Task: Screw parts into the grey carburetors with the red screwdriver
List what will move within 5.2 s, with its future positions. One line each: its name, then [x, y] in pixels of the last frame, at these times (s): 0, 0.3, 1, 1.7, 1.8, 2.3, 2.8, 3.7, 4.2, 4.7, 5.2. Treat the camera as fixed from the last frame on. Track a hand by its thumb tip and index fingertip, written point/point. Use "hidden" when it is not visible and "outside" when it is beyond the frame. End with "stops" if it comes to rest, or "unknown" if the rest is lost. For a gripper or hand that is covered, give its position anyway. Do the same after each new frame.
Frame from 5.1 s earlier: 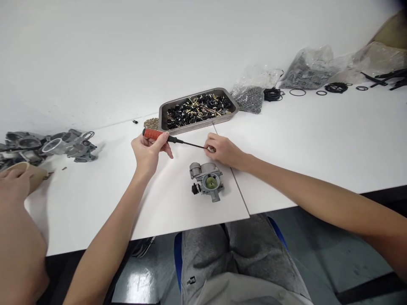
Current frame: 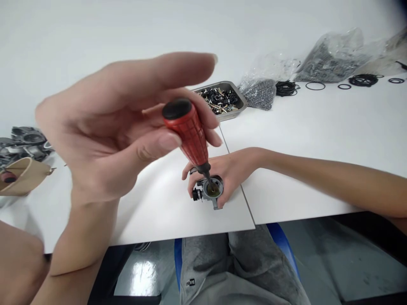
red-handled screwdriver: [196, 149] [195, 149] [190, 154] [187, 159] [182, 145] hidden [183, 148] [194, 140] [200, 146] [195, 142] hidden

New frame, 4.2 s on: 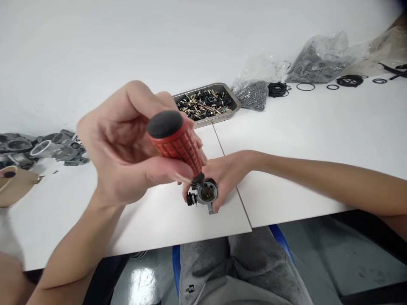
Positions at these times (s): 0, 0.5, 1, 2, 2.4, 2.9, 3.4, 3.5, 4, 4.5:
left hand: [171, 168]/[177, 127] [191, 164]/[194, 91] unknown

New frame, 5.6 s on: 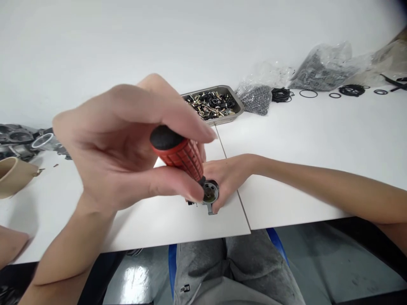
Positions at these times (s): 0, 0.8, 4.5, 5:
red-handled screwdriver: [187, 160] [137, 132] [168, 154] [168, 154]

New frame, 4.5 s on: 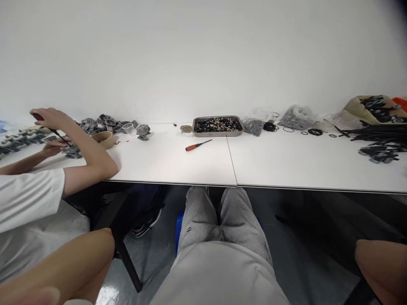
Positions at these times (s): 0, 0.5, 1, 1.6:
grey carburetor: [143, 132] [143, 132] [146, 133] [230, 151]

